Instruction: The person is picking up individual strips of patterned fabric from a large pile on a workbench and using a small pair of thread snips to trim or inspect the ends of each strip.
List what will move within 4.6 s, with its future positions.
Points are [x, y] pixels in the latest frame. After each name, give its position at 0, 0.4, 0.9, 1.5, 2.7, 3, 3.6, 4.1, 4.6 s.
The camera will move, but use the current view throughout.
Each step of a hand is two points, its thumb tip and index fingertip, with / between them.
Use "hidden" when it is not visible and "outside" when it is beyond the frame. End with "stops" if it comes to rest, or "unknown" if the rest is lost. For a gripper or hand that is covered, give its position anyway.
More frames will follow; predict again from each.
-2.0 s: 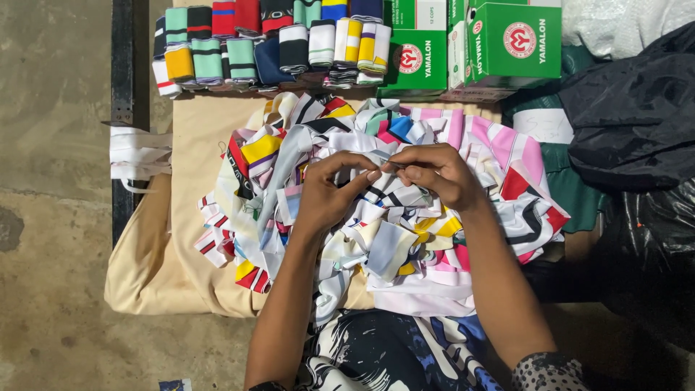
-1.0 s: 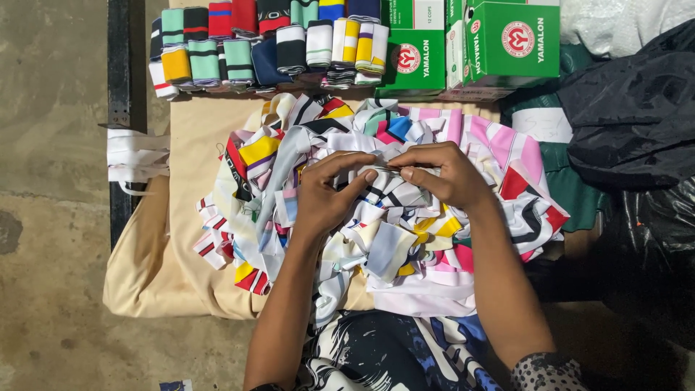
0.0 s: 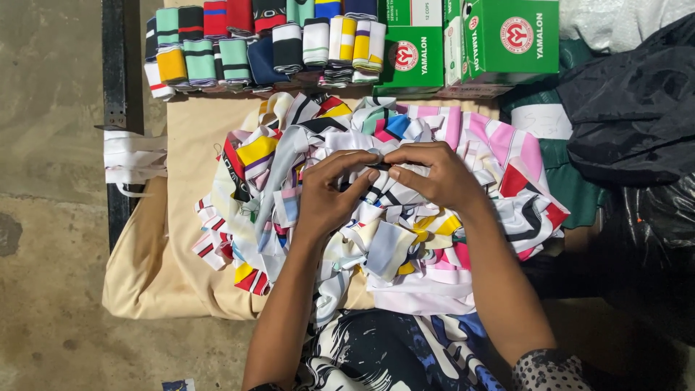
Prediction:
small thread snips: [388, 166] [388, 166] [387, 165] [386, 165] [386, 164] [386, 164] [386, 164] [389, 165] [399, 153]
right hand: [393, 167]/[381, 167] [393, 166]/[382, 166] [393, 167]/[382, 165] [391, 165]/[381, 169] [393, 165]/[381, 168] [394, 164]/[383, 167] [394, 164]/[383, 169] [393, 165]/[381, 166] [382, 171]/[382, 151]

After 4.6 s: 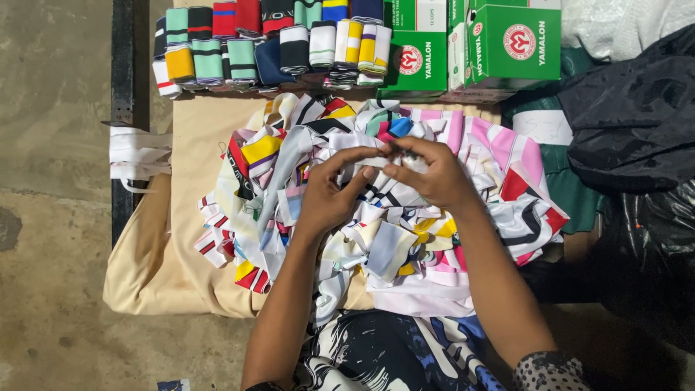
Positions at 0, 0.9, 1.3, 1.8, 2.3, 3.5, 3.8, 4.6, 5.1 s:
small thread snips: [401, 152] [411, 144] [410, 141] [413, 140] [416, 146] [394, 165] [392, 164] stops
left hand: [375, 169]/[379, 148] [356, 158]/[359, 150] [360, 159]/[372, 158] [362, 166]/[374, 163] [365, 165]/[375, 157] [374, 170]/[377, 155] stops
right hand: [384, 169]/[383, 150] [393, 156]/[392, 150] [395, 153]/[392, 151] [397, 146]/[396, 147] [426, 148]/[393, 140] [395, 171]/[386, 161] [397, 167]/[387, 160] [393, 167]/[385, 158] [391, 165]/[383, 160]

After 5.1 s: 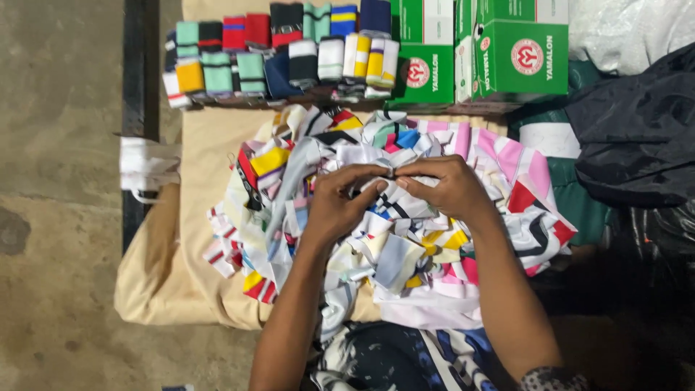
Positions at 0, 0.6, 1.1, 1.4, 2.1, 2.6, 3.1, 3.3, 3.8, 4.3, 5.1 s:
small thread snips: [395, 176] [393, 176] [393, 176] [394, 177] [393, 178] [393, 178] [392, 178] [392, 179] [392, 178] [392, 177] [432, 157]
left hand: [384, 185]/[385, 171] [385, 187]/[387, 172] [384, 187]/[388, 170] [384, 187]/[388, 170] [386, 190]/[389, 171] [387, 190]/[389, 169] [386, 191]/[390, 169] [386, 190]/[390, 168] [386, 190]/[390, 166] [386, 191]/[391, 166] [367, 166]/[386, 141]
right hand: [399, 180]/[391, 174] [398, 180]/[389, 175] [399, 179]/[389, 175] [397, 180]/[388, 176] [395, 180]/[388, 177] [397, 180]/[389, 178] [397, 180]/[389, 178] [397, 180]/[389, 180] [395, 180]/[387, 180] [394, 181]/[385, 181] [443, 165]/[424, 138]

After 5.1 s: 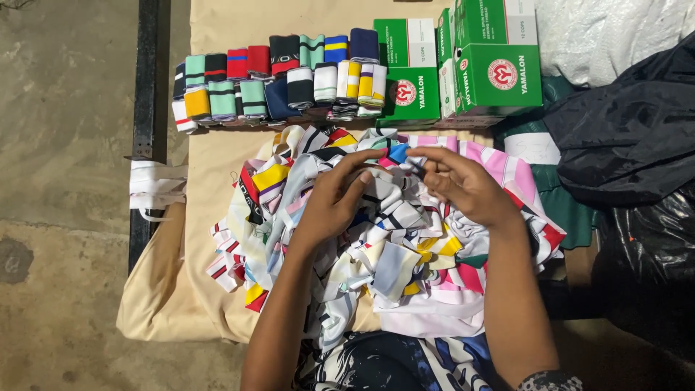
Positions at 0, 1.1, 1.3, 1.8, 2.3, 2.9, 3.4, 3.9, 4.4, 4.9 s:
small thread snips: [424, 168] [422, 166] [424, 164] [435, 158] [438, 171] [423, 174] [405, 182] [401, 181] [397, 180] [393, 178]
narrow pale grey fabric strip: [382, 177] [385, 174] [386, 171] [395, 173] [402, 172] [391, 172] stops
left hand: [363, 178]/[379, 154] [373, 167]/[380, 160] [372, 168]/[375, 156] [378, 180]/[381, 165] [381, 186]/[385, 173] [382, 182]/[386, 165] [380, 182]/[384, 168] [381, 187]/[383, 170] stops
right hand: [433, 175]/[415, 151] [399, 172]/[402, 170] [401, 168]/[406, 166] [414, 159]/[414, 158] [440, 169]/[415, 160] [417, 183]/[403, 162] [408, 188]/[394, 181] [405, 186]/[392, 180] [401, 182]/[390, 178] [400, 181]/[389, 178]

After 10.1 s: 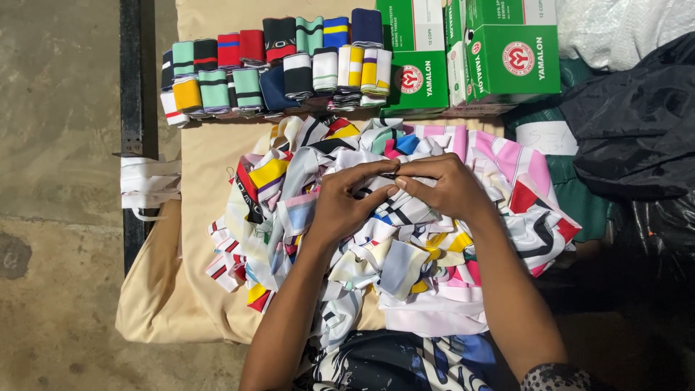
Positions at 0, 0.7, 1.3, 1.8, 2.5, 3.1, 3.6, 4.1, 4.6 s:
left hand: [396, 190]/[396, 165] [395, 191]/[396, 164] [396, 190]/[396, 164] [395, 190]/[396, 164] [380, 175]/[383, 155] [379, 176]/[381, 166] [379, 174]/[382, 161] [383, 177]/[384, 163] [382, 180]/[381, 163]

